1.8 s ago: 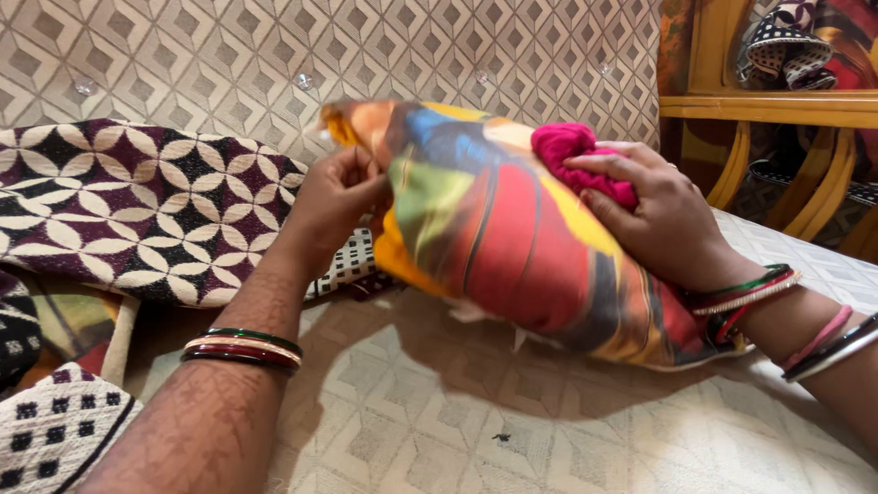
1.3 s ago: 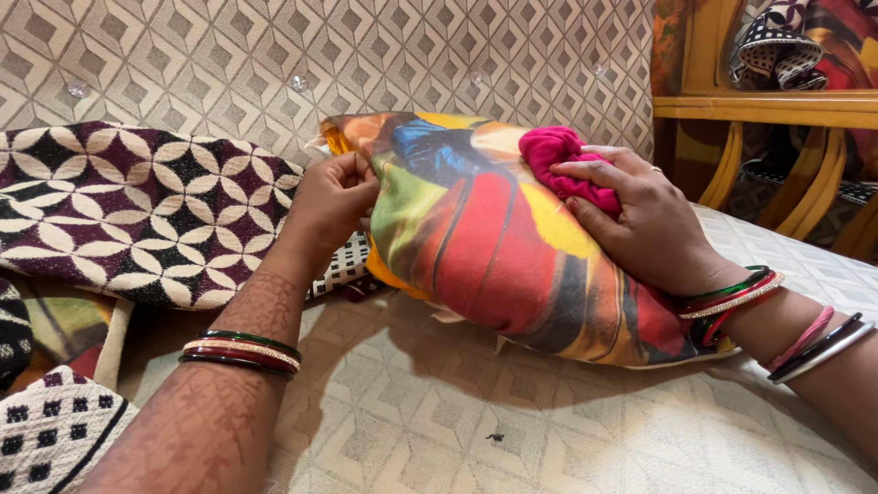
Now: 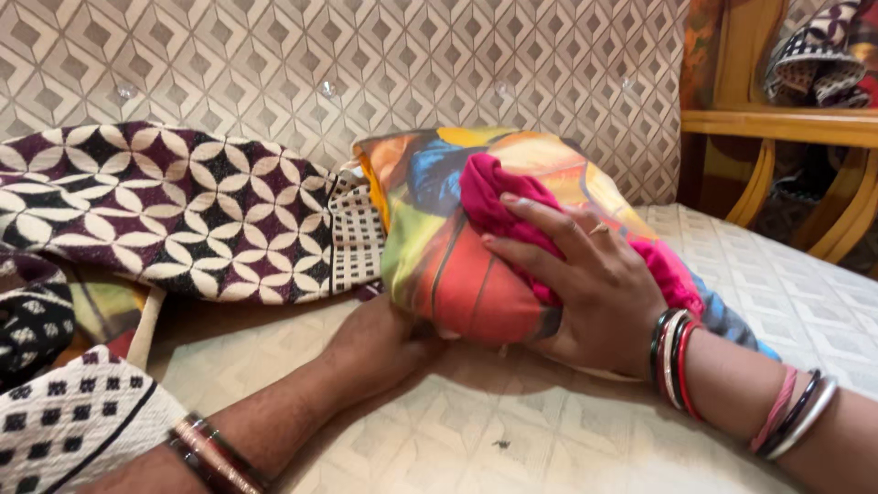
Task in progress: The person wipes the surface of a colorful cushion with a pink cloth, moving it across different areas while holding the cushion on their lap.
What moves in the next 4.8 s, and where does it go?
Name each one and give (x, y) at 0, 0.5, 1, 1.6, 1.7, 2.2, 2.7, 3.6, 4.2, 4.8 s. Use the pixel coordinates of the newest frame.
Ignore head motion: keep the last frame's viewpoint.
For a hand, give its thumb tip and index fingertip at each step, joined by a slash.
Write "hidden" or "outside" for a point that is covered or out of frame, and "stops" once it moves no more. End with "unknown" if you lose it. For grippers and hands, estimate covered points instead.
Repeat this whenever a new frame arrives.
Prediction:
colorful feather-print cushion: (528, 240) (520, 244) (509, 248) (515, 250) (513, 252) (502, 252) (502, 247) (520, 251) (515, 243) (501, 250)
pink cloth: (528, 220) (532, 219) (526, 231) (525, 232) (524, 232) (518, 224) (516, 222) (621, 194) (445, 325) (592, 227)
left hand: (447, 336)/(453, 309) (401, 262)/(419, 256) (410, 257)/(405, 271) (420, 270)/(417, 287) (429, 280)/(418, 279) (428, 301)/(404, 271) (409, 293)/(398, 262) (416, 257)/(402, 289) (411, 268)/(404, 279) (401, 261)/(389, 284)
right hand: (503, 336)/(490, 239) (510, 341)/(492, 238) (513, 335)/(502, 254) (514, 335)/(507, 254) (515, 330)/(506, 254) (511, 336)/(503, 250) (514, 341)/(497, 253) (620, 205)/(614, 178) (506, 356)/(459, 316) (601, 229)/(582, 191)

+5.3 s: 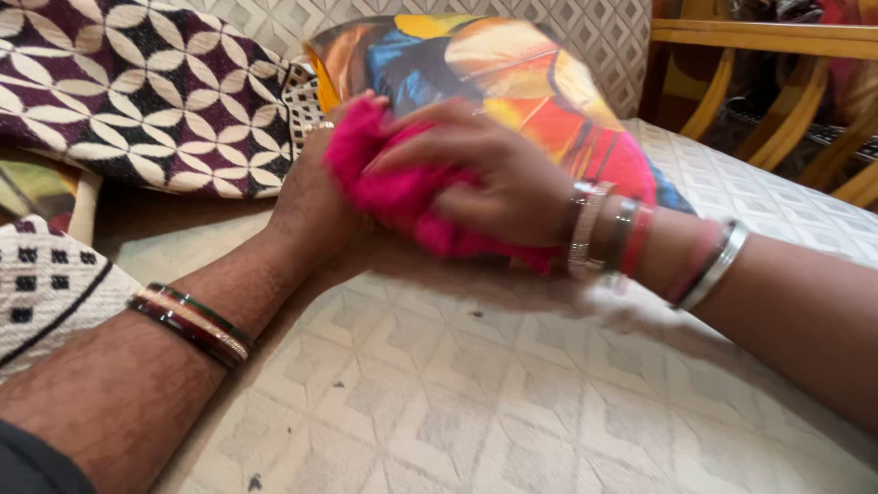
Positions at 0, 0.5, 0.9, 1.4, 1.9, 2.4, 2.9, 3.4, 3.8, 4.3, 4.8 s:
colorful feather-print cushion: (487, 123) (498, 129) (513, 146) (511, 132) (502, 149) (511, 136) (503, 152) (515, 139) (491, 145) (507, 150) (521, 151)
pink cloth: (405, 185) (544, 42) (617, 102) (399, 148) (590, 89) (385, 205) (566, 97) (374, 228) (530, 108) (594, 103) (600, 69)
left hand: (382, 159)/(381, 101) (392, 193)/(359, 86) (352, 163)/(365, 102) (355, 155)/(349, 124) (354, 147)/(355, 118) (381, 192)/(362, 132) (353, 160)/(353, 127) (356, 178)/(355, 134) (349, 166)/(351, 124) (365, 132)/(367, 148) (481, 192)/(489, 210)
right hand: (460, 202)/(406, 175) (554, 43)/(552, 13) (614, 89)/(614, 72) (447, 203)/(404, 165) (582, 94)/(584, 58) (425, 258)/(378, 216) (565, 107)/(566, 67) (433, 264)/(398, 235) (515, 121)/(516, 83) (583, 107)/(598, 63) (605, 101)/(607, 61)

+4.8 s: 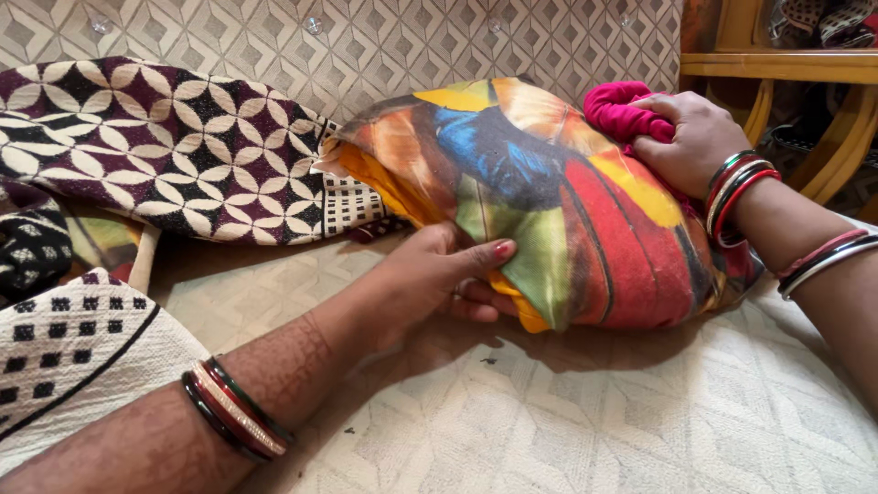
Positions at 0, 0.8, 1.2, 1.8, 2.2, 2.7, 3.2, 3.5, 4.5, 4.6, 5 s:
colorful feather-print cushion: (549, 199) (573, 193) (580, 189) (529, 194) (521, 208) (573, 194) (539, 213) (568, 196) (544, 207) (542, 208) (562, 201)
pink cloth: (626, 115) (421, 285) (418, 287) (540, 222) (568, 178) (437, 270) (570, 146) (433, 251) (593, 158) (615, 151) (430, 264)
left hand: (508, 244)/(517, 258) (405, 154)/(352, 121) (371, 148)/(355, 152) (391, 226)/(382, 242) (392, 201)/(370, 196) (416, 240)/(404, 218) (404, 227)/(398, 210) (396, 237)/(408, 203) (398, 225)/(396, 208) (397, 223)/(395, 205) (409, 221)/(397, 204)
right hand: (632, 145)/(633, 107) (442, 332)/(398, 292) (435, 349)/(391, 274) (584, 261)/(507, 198) (585, 212)/(545, 157) (430, 308)/(400, 250) (564, 175)/(579, 104) (422, 315)/(392, 257) (584, 169)/(577, 125) (598, 158)/(600, 114) (461, 324)/(407, 291)

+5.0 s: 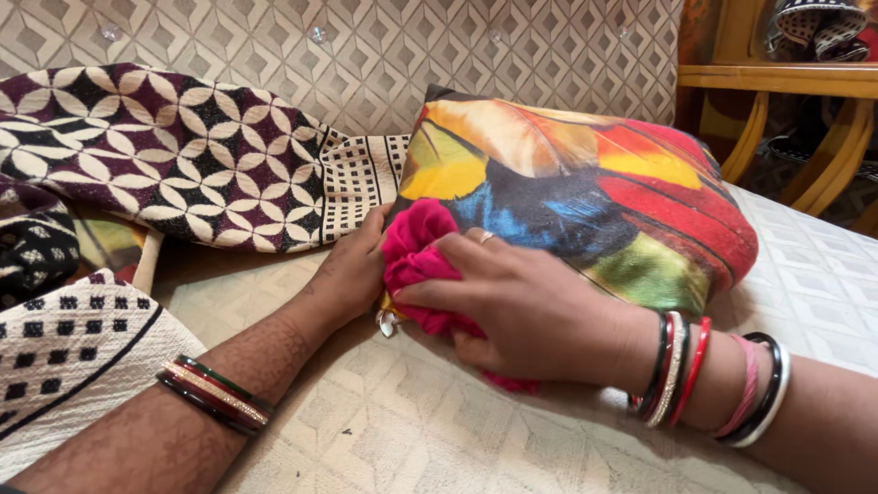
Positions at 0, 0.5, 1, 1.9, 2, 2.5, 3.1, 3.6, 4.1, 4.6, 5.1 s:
colorful feather-print cushion: (562, 206) (548, 213) (538, 208) (501, 195) (497, 192) (511, 180) (505, 210) (509, 202) (500, 199) stops
pink cloth: (428, 268) (673, 179) (696, 186) (577, 140) (588, 129) (434, 240) (525, 155) (483, 156) (544, 140) (512, 157) (572, 142)
left hand: (408, 223)/(397, 206) (400, 218)/(388, 195) (402, 199)/(425, 217) (437, 228)/(455, 250) (429, 219)/(448, 242) (400, 221)/(432, 230) (432, 223)/(437, 233) (461, 280)/(458, 234) (466, 292)/(451, 232) (466, 292)/(460, 233) (469, 294)/(453, 228)
right hand: (457, 328)/(404, 294) (660, 165)/(672, 126) (660, 165)/(647, 177) (575, 172)/(584, 115) (580, 161)/(598, 109) (470, 279)/(437, 229) (519, 165)/(501, 113) (478, 183)/(458, 128) (546, 134)/(524, 111) (499, 164)/(483, 140) (587, 145)/(568, 103)

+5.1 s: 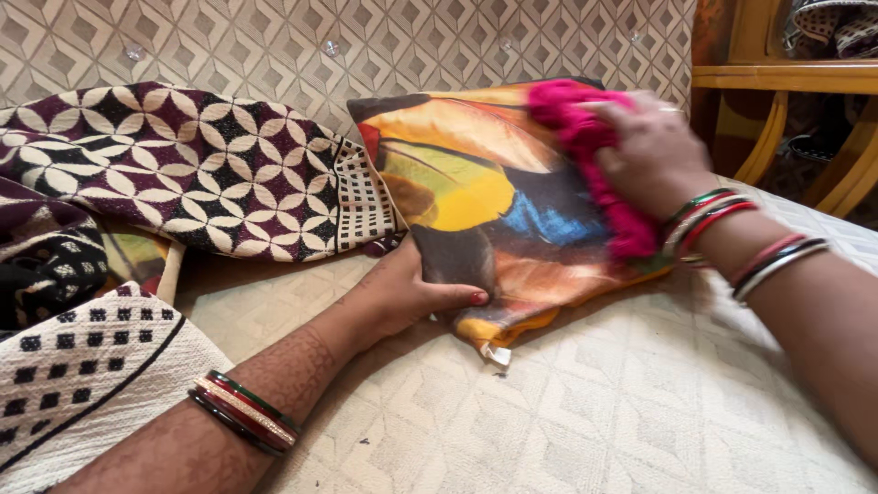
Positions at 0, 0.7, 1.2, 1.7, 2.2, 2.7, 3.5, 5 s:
colorful feather-print cushion: (514, 203) (527, 194) (521, 207) (526, 188) (513, 206) (527, 192) (517, 200) (547, 180)
pink cloth: (587, 144) (397, 246) (630, 144) (413, 230) (613, 143) (409, 233) (574, 155) (364, 223)
left hand: (483, 298)/(466, 232) (477, 290)/(481, 239) (489, 296)/(468, 234) (475, 298)/(478, 244) (494, 322)/(463, 226) (472, 326)/(475, 265) (453, 312)/(431, 235) (441, 267)/(435, 252)
right hand: (603, 147)/(583, 104) (445, 291)/(395, 251) (638, 152)/(631, 112) (450, 281)/(407, 252) (621, 154)/(610, 115) (461, 272)/(411, 239) (582, 162)/(573, 114) (403, 253)/(354, 234)

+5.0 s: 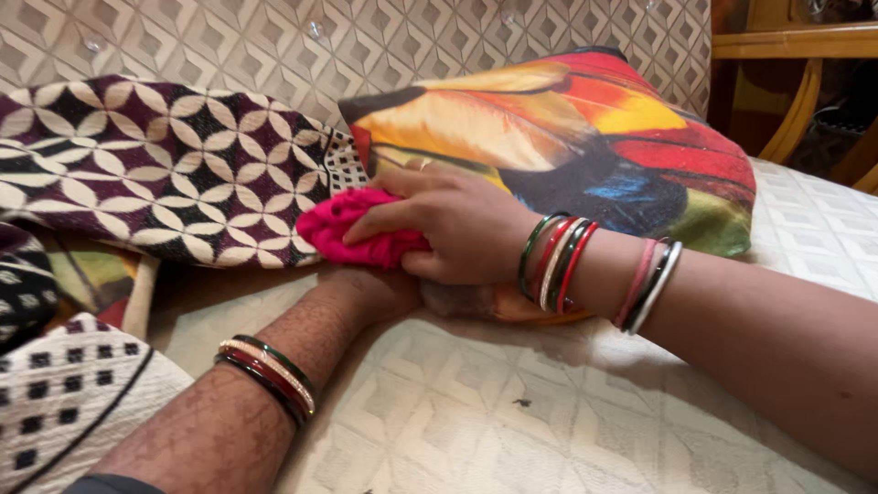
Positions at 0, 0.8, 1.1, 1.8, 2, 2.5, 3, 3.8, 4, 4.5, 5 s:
colorful feather-print cushion: (549, 172) (530, 188) (525, 194) (529, 195) (526, 196) (521, 194) (521, 193) (526, 171) (523, 165) (517, 193) (515, 177)
pink cloth: (357, 231) (633, 101) (497, 97) (639, 99) (567, 116) (525, 130) (688, 144) (417, 245) (412, 242) (585, 164) (497, 254)
left hand: (441, 269)/(434, 252) (401, 193)/(355, 147) (418, 215)/(371, 162) (429, 224)/(378, 167) (426, 220)/(377, 166) (417, 222)/(374, 170) (423, 218)/(376, 168) (407, 246)/(416, 223) (408, 244)/(415, 215) (417, 217)/(371, 165) (420, 220)/(371, 168)
right hand: (400, 260)/(346, 243) (639, 105)/(651, 80) (492, 142)/(482, 110) (641, 129)/(642, 99) (561, 150)/(551, 130) (567, 161)/(539, 134) (691, 142)/(684, 121) (451, 307)/(409, 216) (447, 295)/(397, 226) (586, 179)/(558, 128) (545, 254)/(490, 232)

